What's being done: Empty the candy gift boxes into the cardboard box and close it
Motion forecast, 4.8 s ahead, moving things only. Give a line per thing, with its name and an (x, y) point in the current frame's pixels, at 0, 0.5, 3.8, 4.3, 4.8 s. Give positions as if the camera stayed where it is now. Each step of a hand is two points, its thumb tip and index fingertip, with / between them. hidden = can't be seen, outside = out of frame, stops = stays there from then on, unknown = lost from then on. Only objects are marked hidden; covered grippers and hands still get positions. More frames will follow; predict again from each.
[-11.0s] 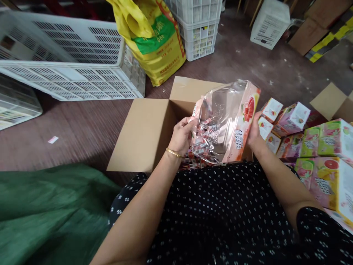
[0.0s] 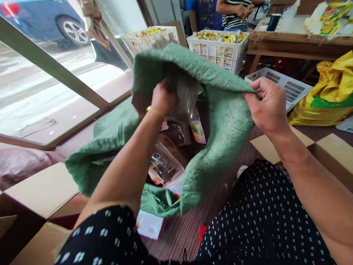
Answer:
orange candy gift box: (179, 132) (181, 100) hidden hidden hidden
right hand: (243, 89)/(244, 97) (207, 141)/(216, 128) outside outside outside

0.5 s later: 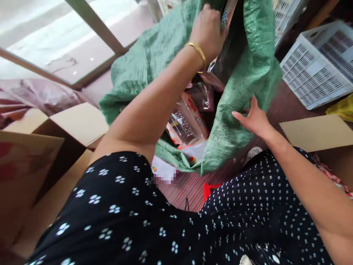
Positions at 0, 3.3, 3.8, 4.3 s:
pink and yellow candy gift box: hidden (349, 255) (349, 255) outside
right hand: (234, 111)/(248, 97) outside (337, 232)/(347, 256) outside

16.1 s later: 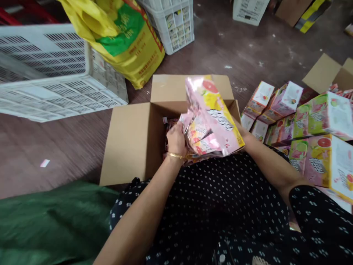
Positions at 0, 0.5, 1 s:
pink and yellow candy gift box: (213, 116) (211, 123) (197, 91)
left hand: (186, 123)/(186, 128) (183, 115)/(180, 119) (182, 121)/(183, 121)

